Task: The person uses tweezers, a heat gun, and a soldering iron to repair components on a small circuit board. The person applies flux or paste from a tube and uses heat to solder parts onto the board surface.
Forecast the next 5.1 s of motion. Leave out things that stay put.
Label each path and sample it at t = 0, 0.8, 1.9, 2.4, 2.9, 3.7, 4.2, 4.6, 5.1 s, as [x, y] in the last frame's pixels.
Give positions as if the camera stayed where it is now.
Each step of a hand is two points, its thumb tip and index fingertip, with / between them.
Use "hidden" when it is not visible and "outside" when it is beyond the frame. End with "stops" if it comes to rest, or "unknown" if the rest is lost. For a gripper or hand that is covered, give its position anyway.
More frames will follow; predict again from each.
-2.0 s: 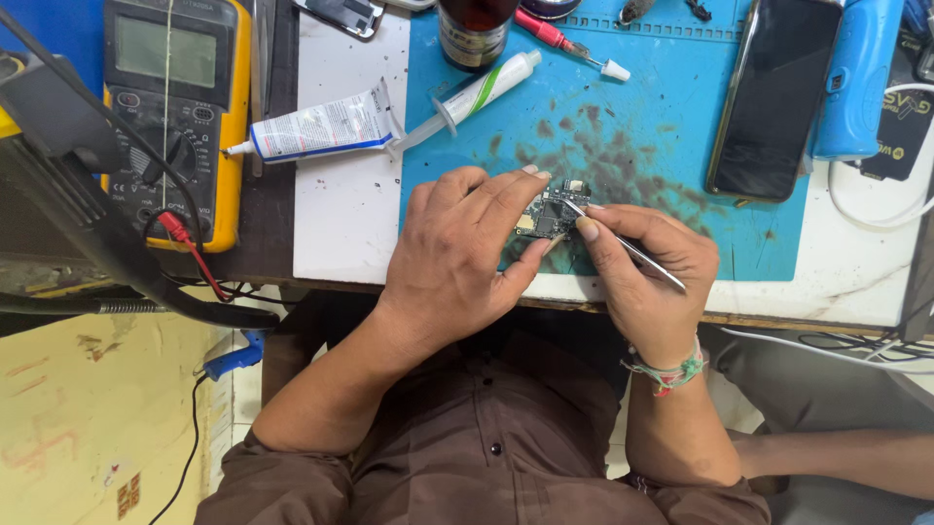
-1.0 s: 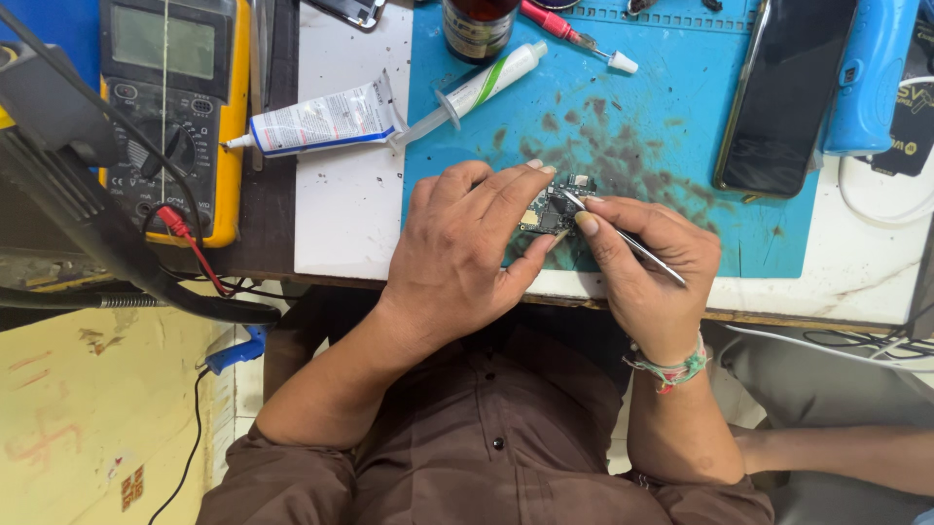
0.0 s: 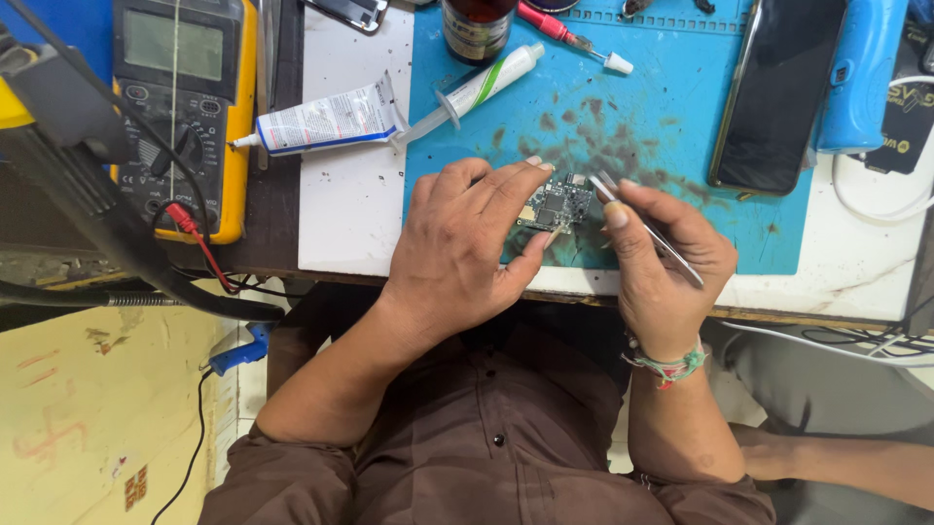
metal tweezers: [649, 230] [628, 224] [627, 232] [630, 237] [631, 238] [632, 241] stops
small green circuit board: [555, 204] [533, 197] [539, 190] stops
left hand: [542, 241]/[546, 167] [527, 245]/[533, 149] [529, 237]/[528, 189] stops
right hand: [614, 210]/[626, 187] [597, 213]/[604, 190] [599, 219]/[602, 201] [599, 221]/[603, 208] [602, 221]/[604, 208] [604, 220]/[611, 210] stops

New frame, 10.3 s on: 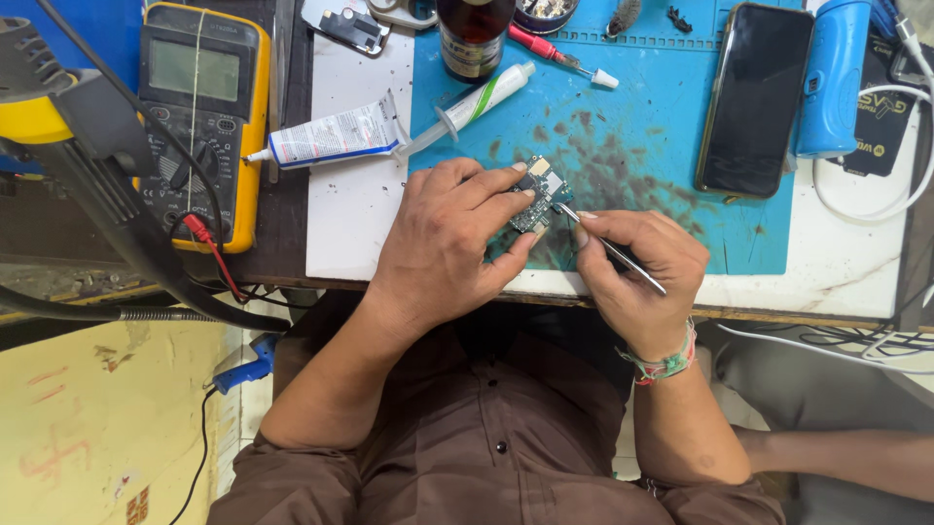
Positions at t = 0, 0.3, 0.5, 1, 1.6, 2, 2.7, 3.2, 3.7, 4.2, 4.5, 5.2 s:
metal tweezers: [613, 249] [615, 249] [614, 248] [624, 241] [630, 240] [636, 230] [646, 221] [641, 229] [668, 260] [455, 291] [371, 338] [592, 207]
small green circuit board: [536, 195] [536, 196] [535, 195] [536, 196] [537, 196] [536, 195] [537, 201] [554, 236] [554, 236] [554, 236] [554, 236] [531, 205]
black and yellow heat gun: [72, 171] [72, 171] [72, 171] [72, 171] [72, 171] [72, 171] [72, 171] [113, 206] outside [497, 285] [411, 285] [319, 232]
left hand: [529, 240]/[527, 194] [529, 240]/[527, 195] [529, 240]/[527, 194] [531, 240]/[528, 194] [531, 241]/[528, 196] [528, 240]/[531, 197] [541, 247]/[530, 184] [200, 262]/[136, 243] [117, 256]/[59, 241] [433, 450]/[412, 425] [358, 330]/[356, 271] [149, 382]/[131, 255]
right hand: [586, 231]/[588, 217] [587, 231]/[589, 217] [588, 231]/[590, 217] [598, 220]/[602, 210] [600, 218]/[608, 208] [604, 214]/[610, 200] [615, 206]/[624, 187] [619, 216]/[615, 183] [646, 254]/[642, 226] [457, 309]/[432, 303] [386, 377]/[353, 373] [503, 234]/[587, 175]

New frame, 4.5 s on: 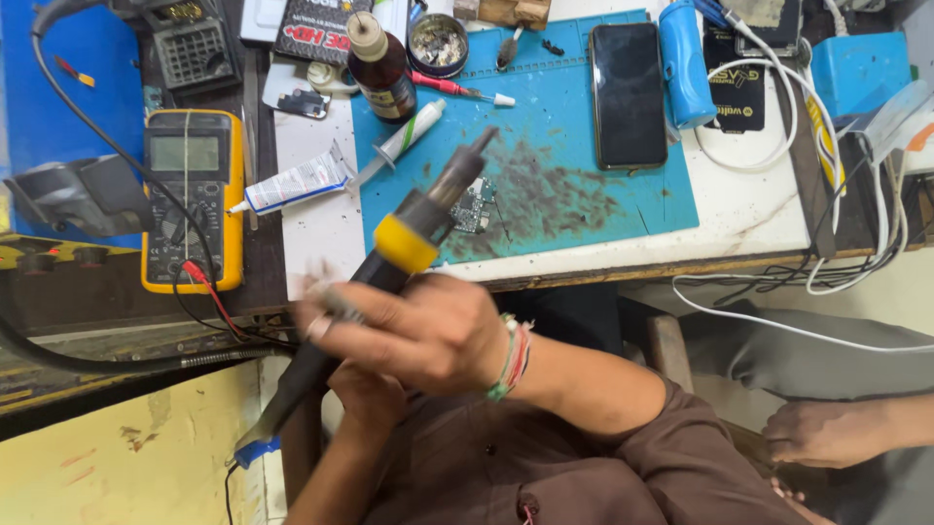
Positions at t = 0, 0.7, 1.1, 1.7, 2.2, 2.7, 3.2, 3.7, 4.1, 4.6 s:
metal tweezers: [336, 302] [514, 197] [545, 192] [564, 214] [558, 231] [551, 234] [554, 229] [538, 227] [532, 236] [529, 238]
black and yellow heat gun: [376, 280] [271, 194] [394, 111] stops
left hand: [346, 339]/[342, 293] [169, 260]/[157, 202] [389, 34]/[382, 62] [397, 31]/[397, 68] [397, 36]/[398, 75] [399, 35]/[397, 80] [395, 37]/[393, 77] [400, 41]/[395, 84] [400, 42]/[397, 81] [397, 37]/[398, 76]
right hand: [355, 339]/[321, 323] [449, 231]/[504, 173] [510, 226]/[528, 168] [549, 205]/[552, 173] [535, 220]/[537, 200] [526, 221]/[526, 207] [528, 223]/[537, 199] [522, 226]/[526, 206] [516, 228]/[518, 211] [513, 229]/[514, 211]

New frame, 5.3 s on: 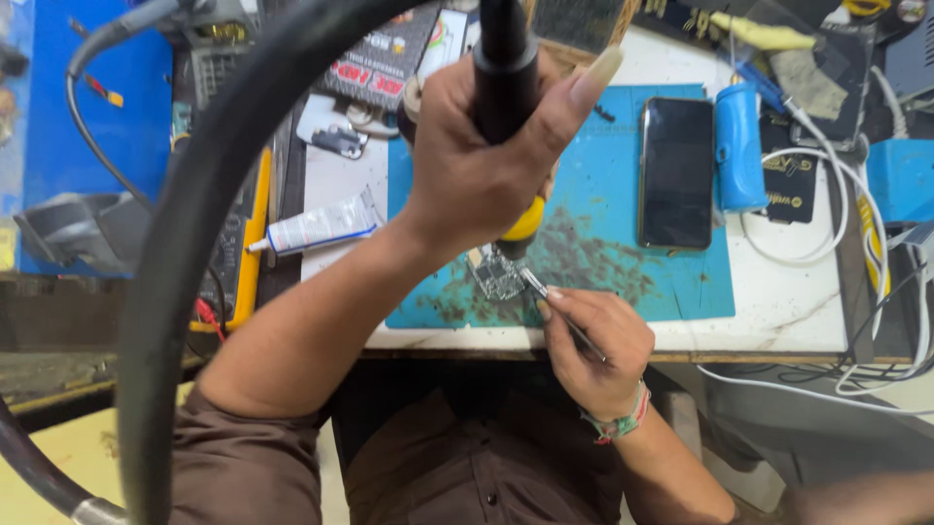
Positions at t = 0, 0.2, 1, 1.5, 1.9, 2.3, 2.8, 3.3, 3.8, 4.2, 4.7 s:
black and yellow heat gun: [511, 163] [500, 168] [468, 174] [468, 173] [469, 175] stops
left hand: [582, 91]/[547, 153] [562, 99]/[533, 152] [518, 98]/[509, 148] [522, 91]/[504, 160] [522, 90]/[504, 159] [523, 93]/[509, 153] [529, 102]/[508, 156] [527, 100]/[513, 156] [532, 105]/[514, 167] [529, 105]/[512, 162] [528, 104]/[507, 162]

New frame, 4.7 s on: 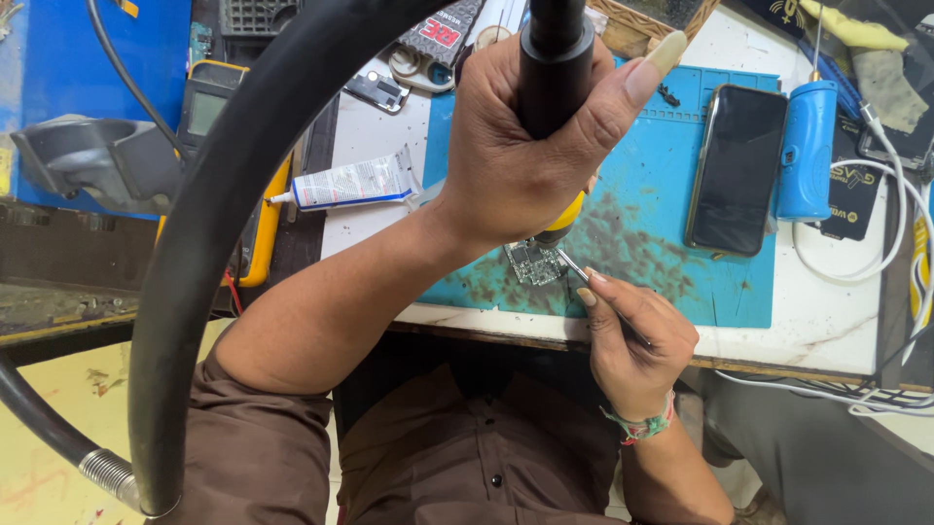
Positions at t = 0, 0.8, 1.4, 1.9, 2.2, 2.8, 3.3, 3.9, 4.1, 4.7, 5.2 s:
left hand: [642, 78]/[594, 143] [640, 79]/[593, 145] [641, 79]/[597, 145] [638, 79]/[598, 142] [637, 81]/[600, 142] [640, 82]/[596, 144] [638, 85]/[598, 144] [641, 74]/[585, 143] [642, 76]/[577, 147] stops

